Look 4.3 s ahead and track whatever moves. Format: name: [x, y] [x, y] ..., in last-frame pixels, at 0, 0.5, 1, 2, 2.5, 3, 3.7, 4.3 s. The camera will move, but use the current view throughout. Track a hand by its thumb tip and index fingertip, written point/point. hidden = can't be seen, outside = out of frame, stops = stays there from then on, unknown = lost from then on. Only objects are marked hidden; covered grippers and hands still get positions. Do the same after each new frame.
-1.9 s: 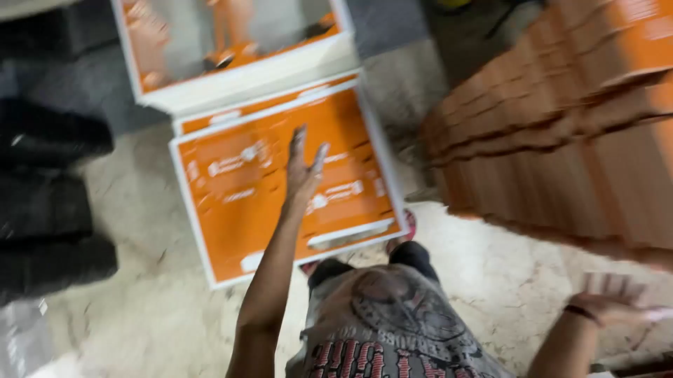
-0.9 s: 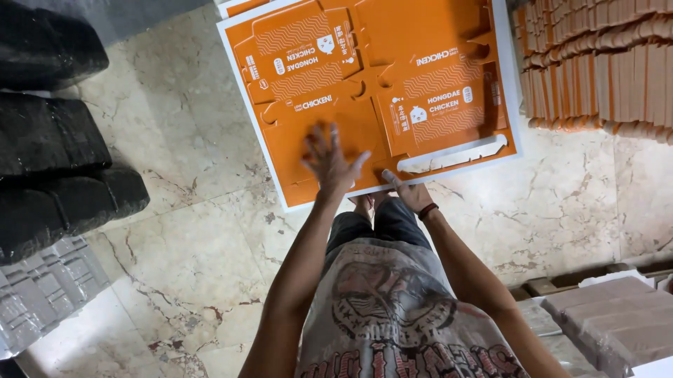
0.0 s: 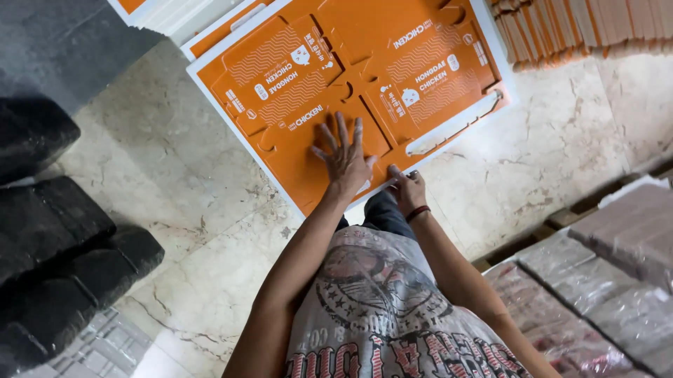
orange die-cut cardboard sheets with white border: [352, 79] [360, 84] [380, 87] [375, 86] [350, 84] [358, 85] [349, 103] [353, 99]
left hand: [374, 158]/[358, 119] [378, 167]/[365, 123] [378, 165]/[370, 125] [367, 177]/[355, 133] [359, 178]/[348, 132] [358, 176]/[346, 131] [326, 202]/[346, 180] [323, 211]/[337, 164]
right hand: [391, 164]/[401, 173] [395, 164]/[403, 170] [405, 168]/[407, 176] [376, 173]/[374, 197] [370, 173]/[370, 196] [371, 175]/[369, 187] [329, 201]/[331, 200] [316, 205]/[312, 211]

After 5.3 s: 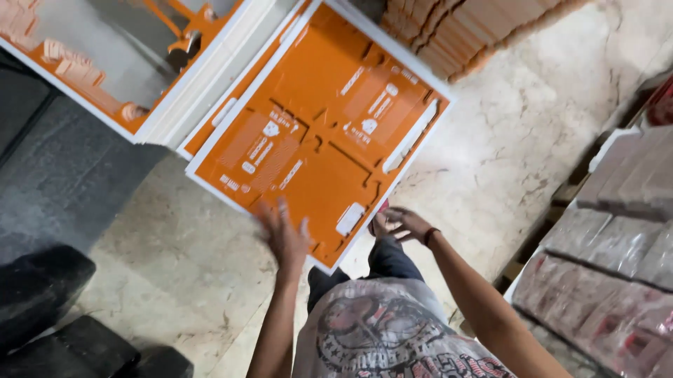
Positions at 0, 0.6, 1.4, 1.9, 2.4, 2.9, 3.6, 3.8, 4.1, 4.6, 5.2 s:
orange die-cut cardboard sheets with white border: [319, 136] [329, 130] [316, 134] [331, 126] [341, 121] [333, 88] outside outside outside outside outside
left hand: [305, 220]/[277, 196] [289, 229]/[256, 211] [271, 220]/[247, 204] [264, 215]/[248, 206] [282, 209]/[257, 201] [258, 208]/[233, 189] [27, 84]/outside [12, 68]/outside [67, 56]/[34, 39] [65, 57]/[35, 33] [274, 203]/[236, 217]
right hand: [382, 210]/[389, 208] [444, 95]/[457, 88] [384, 63]/[374, 50] [392, 52]/[375, 39] [405, 47]/[388, 32] outside outside outside outside outside [349, 115]/[340, 91]

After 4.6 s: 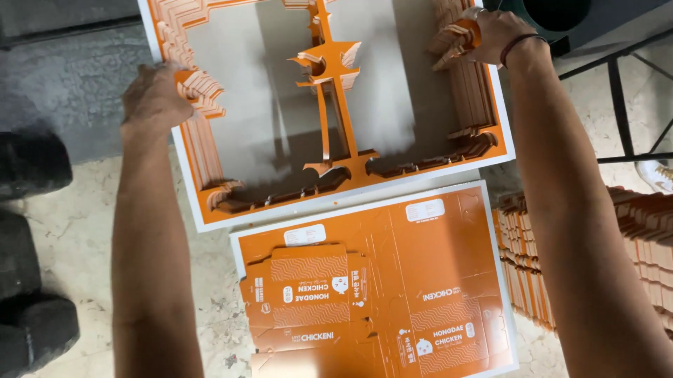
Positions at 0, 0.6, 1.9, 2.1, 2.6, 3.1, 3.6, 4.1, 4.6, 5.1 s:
orange die-cut cardboard sheets with white border: [331, 63] [342, 96] stops
bunch of orange chicken box blanks: [310, 323] [310, 323] [347, 368] [344, 368] [429, 344] outside outside outside hidden hidden
left hand: [193, 113]/[185, 70] outside/[224, 372] outside outside outside outside outside outside outside outside
right hand: [466, 59]/[472, 22] [413, 354]/[422, 324] outside outside outside outside outside outside [490, 319]/[491, 308] [499, 333]/[501, 323]

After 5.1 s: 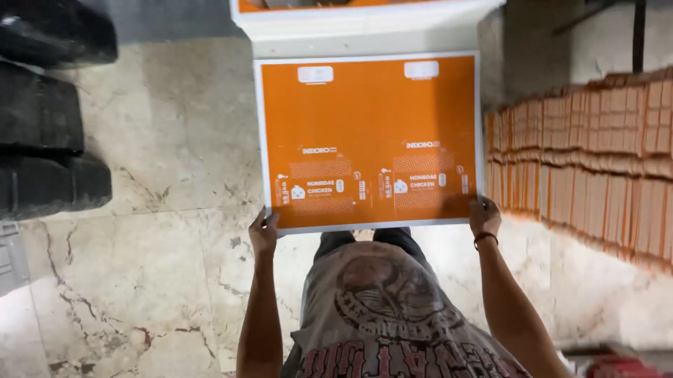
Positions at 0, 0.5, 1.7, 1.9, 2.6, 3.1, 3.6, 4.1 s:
orange printed cardboard sheets with white border: [370, 142] [406, 151] [492, 126] [482, 119] [544, 112] [495, 107] [485, 43] [499, 47]
left hand: [277, 213]/[265, 205] [276, 222]/[269, 217] [436, 207]/[457, 167] [433, 206]/[456, 167] [461, 189]/[477, 147] [462, 158]/[464, 144] [451, 143]/[454, 110] [460, 160]/[458, 109]
right hand: [473, 199]/[476, 196] [472, 205]/[475, 202] [448, 211]/[449, 222] [450, 213]/[450, 221] [476, 198]/[481, 220] [479, 166]/[469, 185] [482, 147]/[478, 171] [483, 149]/[474, 170]

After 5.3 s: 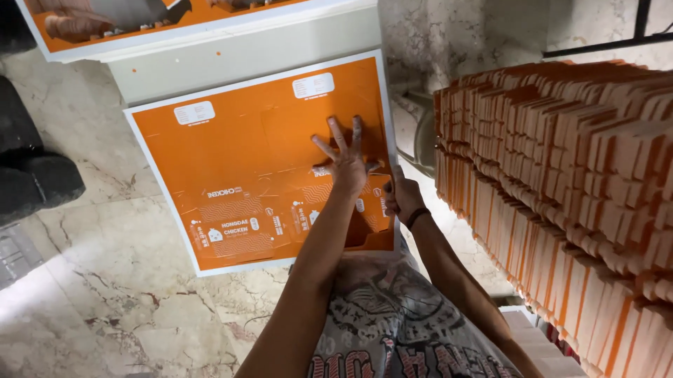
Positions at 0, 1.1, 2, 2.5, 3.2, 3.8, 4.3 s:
orange printed cardboard sheets with white border: [268, 165] [279, 163] [272, 184] [266, 170] [270, 164] [272, 177] [269, 174]
left hand: [378, 168]/[357, 121] [283, 217]/[286, 184] [303, 222]/[315, 184] [246, 254]/[250, 207] [240, 247]/[251, 209] [259, 230]/[263, 186] [227, 237]/[236, 202]
right hand: [397, 167]/[387, 195] [322, 233]/[314, 226] [297, 246]/[288, 262] [251, 251]/[255, 249] [258, 255]/[265, 256] [264, 249]/[267, 246] [273, 248]/[274, 249]

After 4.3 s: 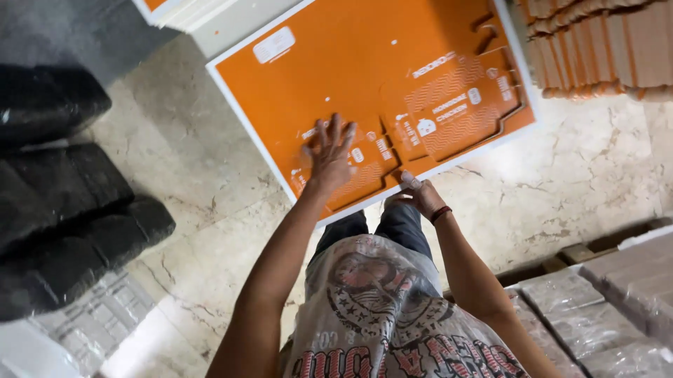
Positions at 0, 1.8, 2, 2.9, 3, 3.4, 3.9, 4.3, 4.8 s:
orange printed cardboard sheets with white border: [373, 94] [365, 73] [352, 80] [327, 80] [334, 90] [377, 88] [360, 99] [365, 99] [367, 90]
left hand: [352, 168]/[353, 124] [290, 186]/[297, 179] [265, 150]/[290, 171] [237, 160]/[260, 180] [234, 160]/[264, 183] [263, 163]/[289, 168] [311, 215]/[318, 210] [294, 231]/[302, 221] [358, 104]/[318, 82]
right hand: [398, 175]/[395, 183] [293, 173]/[313, 173] [260, 156]/[294, 167] [275, 147]/[287, 151] [286, 150]/[295, 147] [313, 160]/[319, 161] [394, 133]/[421, 146] [389, 149]/[410, 150] [383, 157]/[397, 146]

